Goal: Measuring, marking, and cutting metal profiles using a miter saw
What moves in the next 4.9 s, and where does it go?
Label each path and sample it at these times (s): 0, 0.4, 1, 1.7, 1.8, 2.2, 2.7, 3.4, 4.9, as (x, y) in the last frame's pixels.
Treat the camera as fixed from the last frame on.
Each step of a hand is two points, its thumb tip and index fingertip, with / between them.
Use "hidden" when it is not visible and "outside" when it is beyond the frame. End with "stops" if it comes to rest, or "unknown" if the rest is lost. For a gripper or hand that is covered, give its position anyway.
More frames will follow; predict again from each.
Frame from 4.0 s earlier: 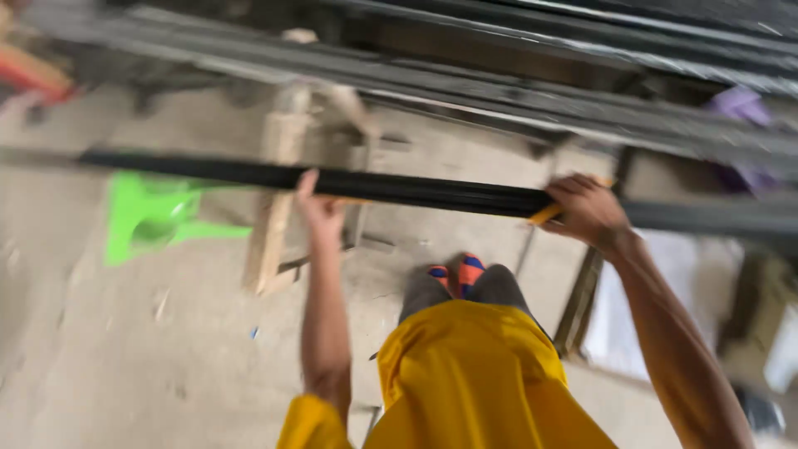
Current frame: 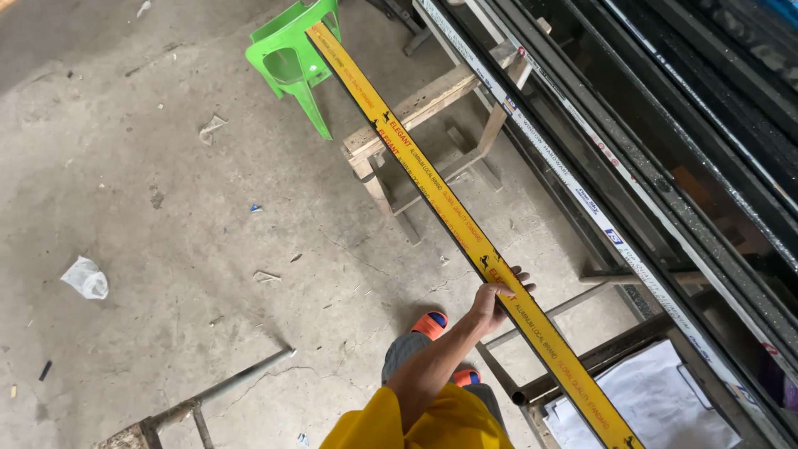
black aluminum profile with yellow film: (505, 284) (486, 263) (410, 147) (404, 143) (403, 140) (399, 134) (400, 135) (395, 130) (420, 132)
yellow pencil: hidden (567, 385) (465, 215) (457, 216) (456, 215) (459, 218) (458, 215) (454, 215) (485, 207)
left hand: (515, 293)/(520, 266) (442, 258)/(442, 261) (318, 20)/(325, 13) (322, 34)/(323, 35) (317, 41)/(319, 38) (324, 40)/(319, 14) (326, 36)/(324, 36) (323, 54)/(325, 48) (340, 25)/(336, 22)

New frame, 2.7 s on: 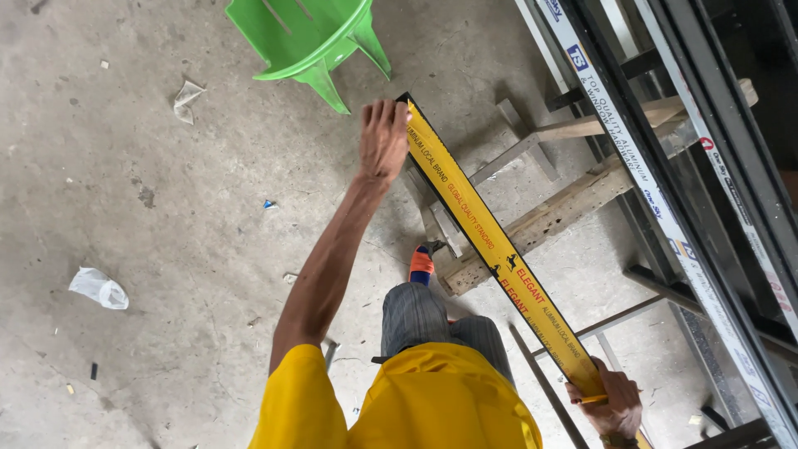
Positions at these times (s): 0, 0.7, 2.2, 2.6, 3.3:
black aluminum profile with yellow film: (534, 299) (525, 289) (555, 283) (557, 282) (579, 350)
yellow pencil: (601, 397) (591, 387) (620, 361) (621, 360) (604, 388)
left hand: (406, 111)/(405, 114) (415, 168)/(414, 148) (426, 91)/(422, 90) (430, 127)/(437, 113) (548, 354)/(599, 336)
right hand: (570, 381)/(597, 358) (564, 384)/(590, 351) (596, 357)/(614, 341) (598, 355)/(615, 341) (605, 372)/(627, 368)

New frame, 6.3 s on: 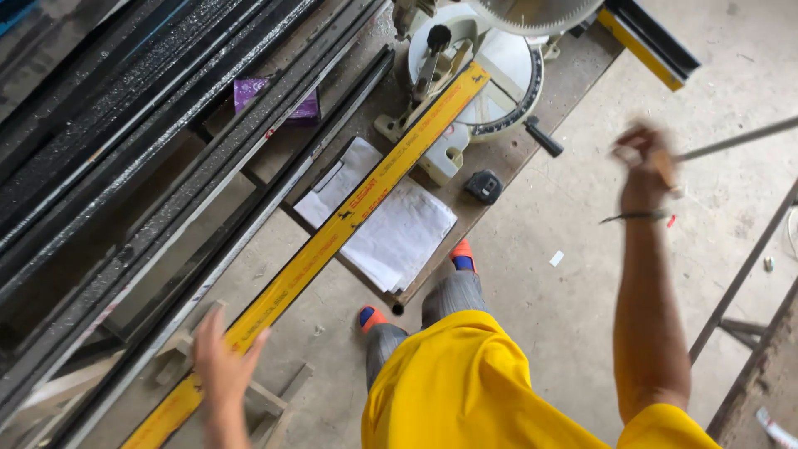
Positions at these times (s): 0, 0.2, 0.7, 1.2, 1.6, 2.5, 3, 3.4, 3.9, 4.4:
black aluminum profile with yellow film: (305, 264) (306, 259) (329, 227) (350, 209) (359, 199) (368, 189) (366, 187) (364, 189) (368, 187) (371, 185)
yellow pencil: (665, 172) (673, 118) outside outside outside outside outside outside outside outside
miter saw with teal handle: (511, 25) (511, 25) outside outside outside outside outside outside outside outside
left hand: (265, 337)/(222, 309) (410, 194)/(365, 153) (429, 147)/(392, 124) (445, 130)/(407, 136) (447, 128)/(406, 135) (448, 126)/(412, 135) (450, 120)/(406, 112) stops

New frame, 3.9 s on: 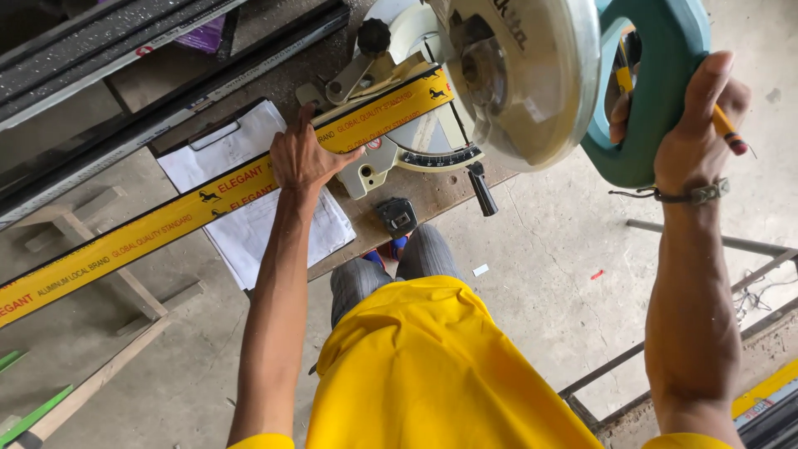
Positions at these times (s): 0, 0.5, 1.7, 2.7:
yellow pencil: (726, 127) (707, 139) (716, 133) (685, 153)
right hand: (725, 56)/(628, 96) (707, 70)/(618, 120) (716, 62)/(626, 110) (689, 90)/(614, 119)

